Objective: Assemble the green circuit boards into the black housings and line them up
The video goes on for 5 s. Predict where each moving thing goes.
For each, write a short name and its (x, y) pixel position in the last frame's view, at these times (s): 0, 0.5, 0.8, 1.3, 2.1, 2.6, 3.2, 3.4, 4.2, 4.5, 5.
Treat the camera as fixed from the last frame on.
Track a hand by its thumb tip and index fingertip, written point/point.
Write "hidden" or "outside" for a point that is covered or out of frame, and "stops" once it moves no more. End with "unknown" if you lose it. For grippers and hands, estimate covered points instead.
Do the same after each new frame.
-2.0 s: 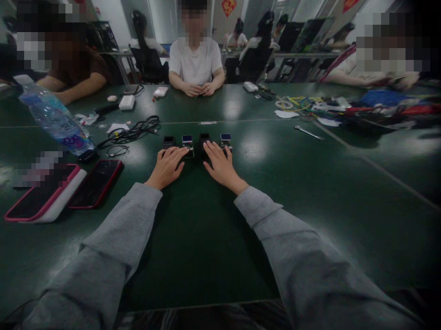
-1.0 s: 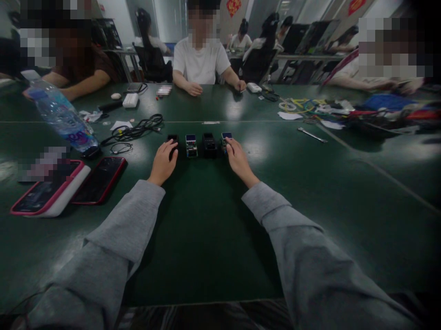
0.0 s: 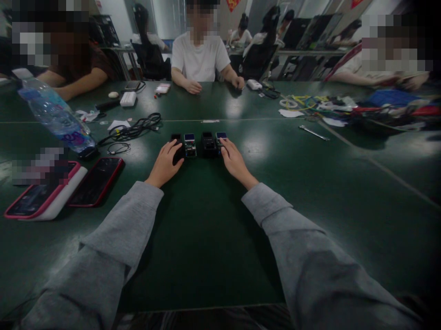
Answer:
left hand: (182, 159)/(182, 144) (184, 161)/(186, 144) (185, 162)/(187, 143) (187, 161)/(190, 146) (189, 158)/(191, 148) (189, 159)/(190, 148) (190, 159)/(192, 147) (190, 157)/(188, 143) (168, 140)/(172, 148) (168, 144)/(172, 153) (172, 149)/(175, 158)
right hand: (222, 147)/(219, 139) (217, 151)/(214, 141) (213, 154)/(210, 143) (213, 155)/(210, 144) (214, 155)/(210, 143) (209, 162)/(204, 148) (208, 162)/(204, 147) (210, 158)/(211, 141) (212, 162)/(210, 143) (213, 163)/(211, 143) (215, 165)/(214, 144)

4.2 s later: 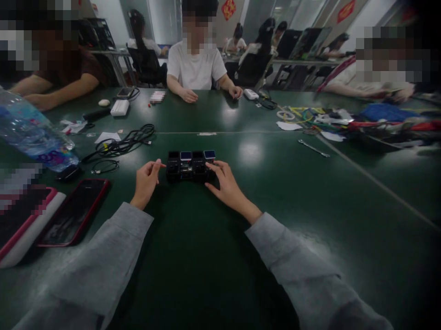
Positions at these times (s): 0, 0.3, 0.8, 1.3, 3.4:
left hand: (160, 161)/(164, 168) (160, 166)/(164, 175) (164, 172)/(168, 180) (168, 171)/(171, 180) (168, 162)/(172, 170)

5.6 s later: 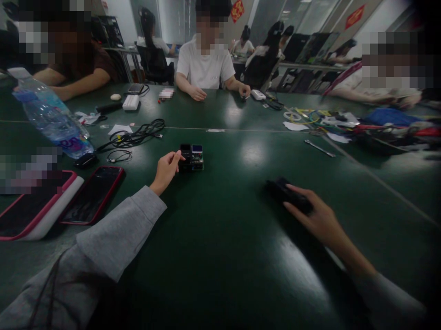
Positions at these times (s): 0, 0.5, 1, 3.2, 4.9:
green circuit board with screen: (197, 158) (197, 158) (210, 166) hidden hidden
black housing: (291, 196) (176, 204) stops
right hand: (291, 206)/(291, 188) (206, 178)/(202, 161) (206, 177)/(209, 161) unknown

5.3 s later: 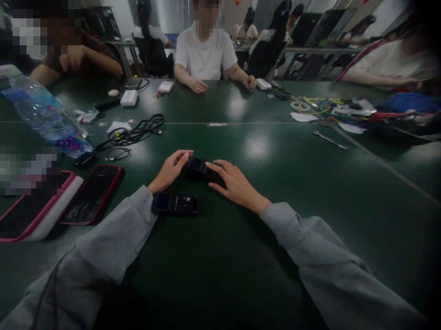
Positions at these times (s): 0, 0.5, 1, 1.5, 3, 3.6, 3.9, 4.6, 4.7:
black housing: (203, 171) (202, 170) (203, 170) (205, 169) (197, 160) stops
left hand: (189, 154)/(194, 153) (192, 157)/(197, 160) (191, 156)/(196, 160) (193, 158)/(196, 158) (185, 153)/(182, 148) (184, 153)/(184, 147) stops
right hand: (211, 183)/(209, 162) (215, 179)/(215, 159) (217, 179)/(214, 166) (216, 180)/(215, 163) (214, 185)/(208, 169) stops

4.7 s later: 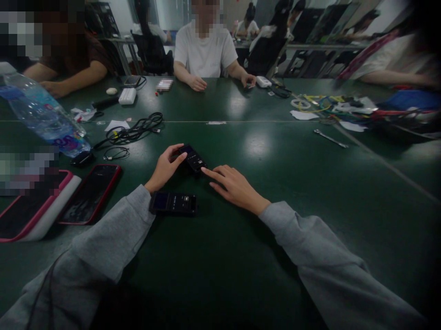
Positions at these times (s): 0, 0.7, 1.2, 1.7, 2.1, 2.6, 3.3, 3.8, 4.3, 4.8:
black housing: (174, 203) (174, 210) (241, 169) (211, 160) (213, 159) (213, 159) (212, 155) stops
left hand: (185, 154)/(184, 145) (185, 154)/(184, 145) (183, 152)/(183, 143) (190, 146)/(192, 138) (193, 147)/(195, 138) (190, 147)/(189, 138) (208, 172)/(204, 166) stops
right hand: (212, 184)/(203, 168) (188, 229)/(173, 212) (243, 178)/(241, 161) (208, 178)/(209, 151) (210, 176)/(211, 150) (210, 176)/(217, 149) (214, 173)/(212, 166) stops

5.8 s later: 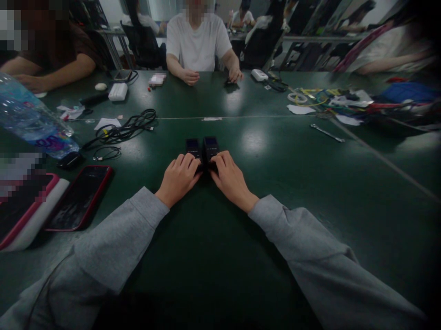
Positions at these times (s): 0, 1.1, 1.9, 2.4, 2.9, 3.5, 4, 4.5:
black housing: (193, 152) (195, 150) (177, 144) (177, 148) (178, 152) stops
black housing: (211, 151) (212, 151) (213, 152) (212, 152) (212, 152) (221, 148) (232, 138) (215, 146)
left hand: (199, 172)/(198, 165) (201, 170)/(199, 163) (184, 165)/(179, 157) (184, 166)/(180, 158) (183, 167)/(181, 161) stops
right hand: (215, 169)/(210, 163) (215, 169)/(210, 162) (215, 170)/(212, 162) (214, 169)/(211, 162) (214, 169)/(211, 162) (221, 164)/(218, 158) (226, 159)/(225, 152) (217, 165)/(213, 159)

